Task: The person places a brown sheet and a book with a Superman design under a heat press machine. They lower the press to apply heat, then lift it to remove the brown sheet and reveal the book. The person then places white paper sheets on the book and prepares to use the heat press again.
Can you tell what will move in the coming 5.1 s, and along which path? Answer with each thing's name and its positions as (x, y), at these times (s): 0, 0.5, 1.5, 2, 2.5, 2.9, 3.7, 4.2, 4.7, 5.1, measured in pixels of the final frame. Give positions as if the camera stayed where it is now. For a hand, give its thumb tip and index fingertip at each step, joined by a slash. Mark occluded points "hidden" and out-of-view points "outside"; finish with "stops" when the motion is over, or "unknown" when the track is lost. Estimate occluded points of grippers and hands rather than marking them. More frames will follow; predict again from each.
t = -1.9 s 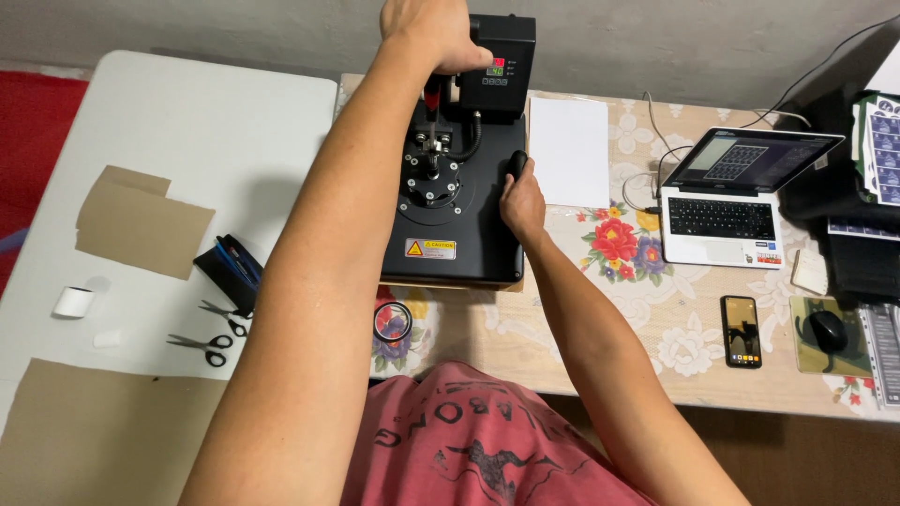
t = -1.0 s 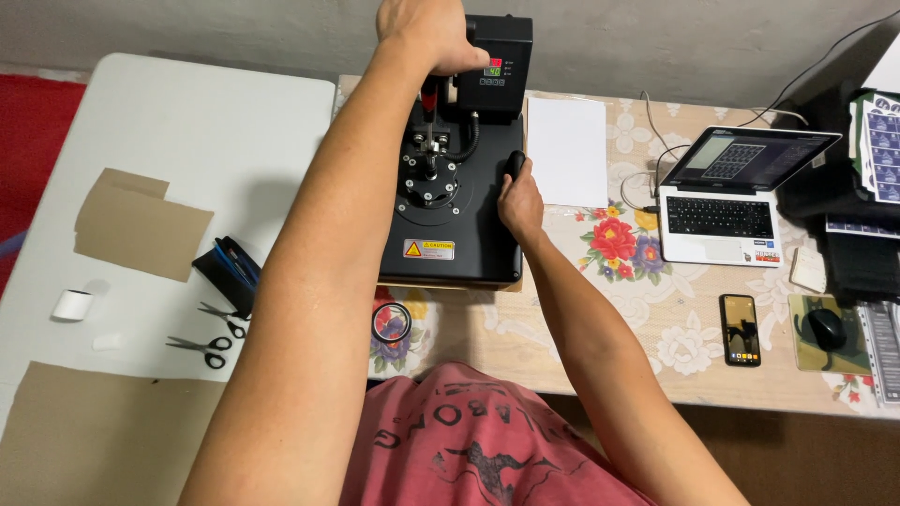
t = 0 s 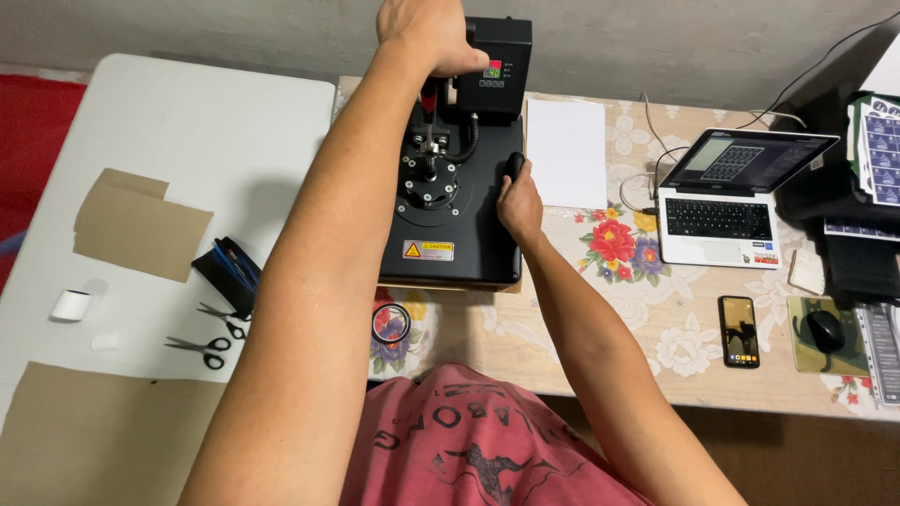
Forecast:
heat press lever with red grip: (429, 65) (429, 64) (429, 67) (430, 87) (429, 114) (429, 147) (429, 185) (425, 209) (414, 206) (421, 212)
left hand: (488, 57)/(449, 47) (484, 56)/(450, 49) (484, 62)/(450, 53) (479, 88)/(439, 85) (478, 112)/(438, 124) (470, 145)/(440, 159) (469, 159)/(416, 168) (443, 180)/(417, 206) (426, 196)/(416, 209) (433, 201)/(421, 213)
right hand: (508, 177)/(523, 164) (508, 177)/(524, 162) (508, 175)/(521, 163) (507, 175)/(522, 160) (507, 176)/(523, 160) (504, 177)/(521, 161) (502, 178)/(519, 163) (486, 169)/(513, 156) (390, 164)/(428, 200) (409, 194)/(427, 203)

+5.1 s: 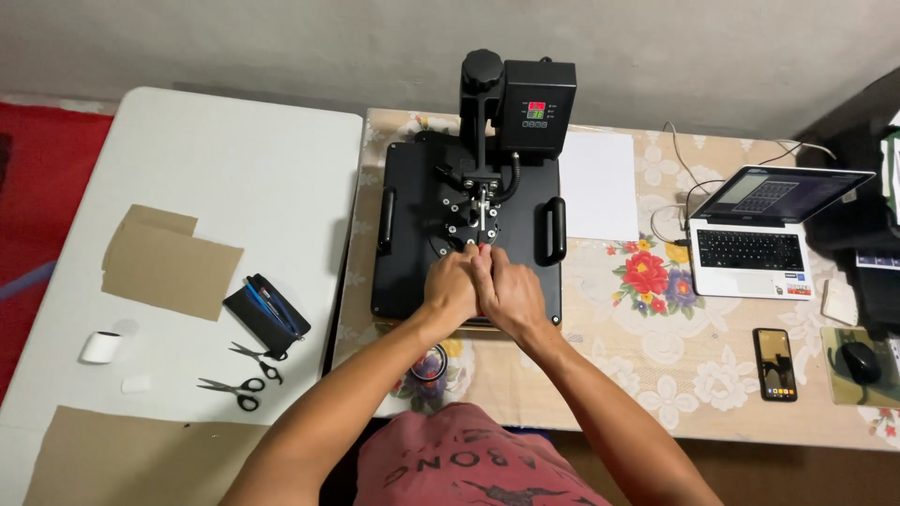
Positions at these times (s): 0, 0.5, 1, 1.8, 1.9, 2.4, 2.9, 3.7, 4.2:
left hand: (492, 258)/(475, 267) (484, 261)/(473, 264) (489, 250)/(474, 264) (491, 250)/(474, 275) (491, 249)/(475, 278) (477, 264)/(475, 278) (477, 279)/(475, 283) stops
right hand: (476, 258)/(486, 260) (484, 259)/(482, 253) (488, 251)/(489, 283) stops

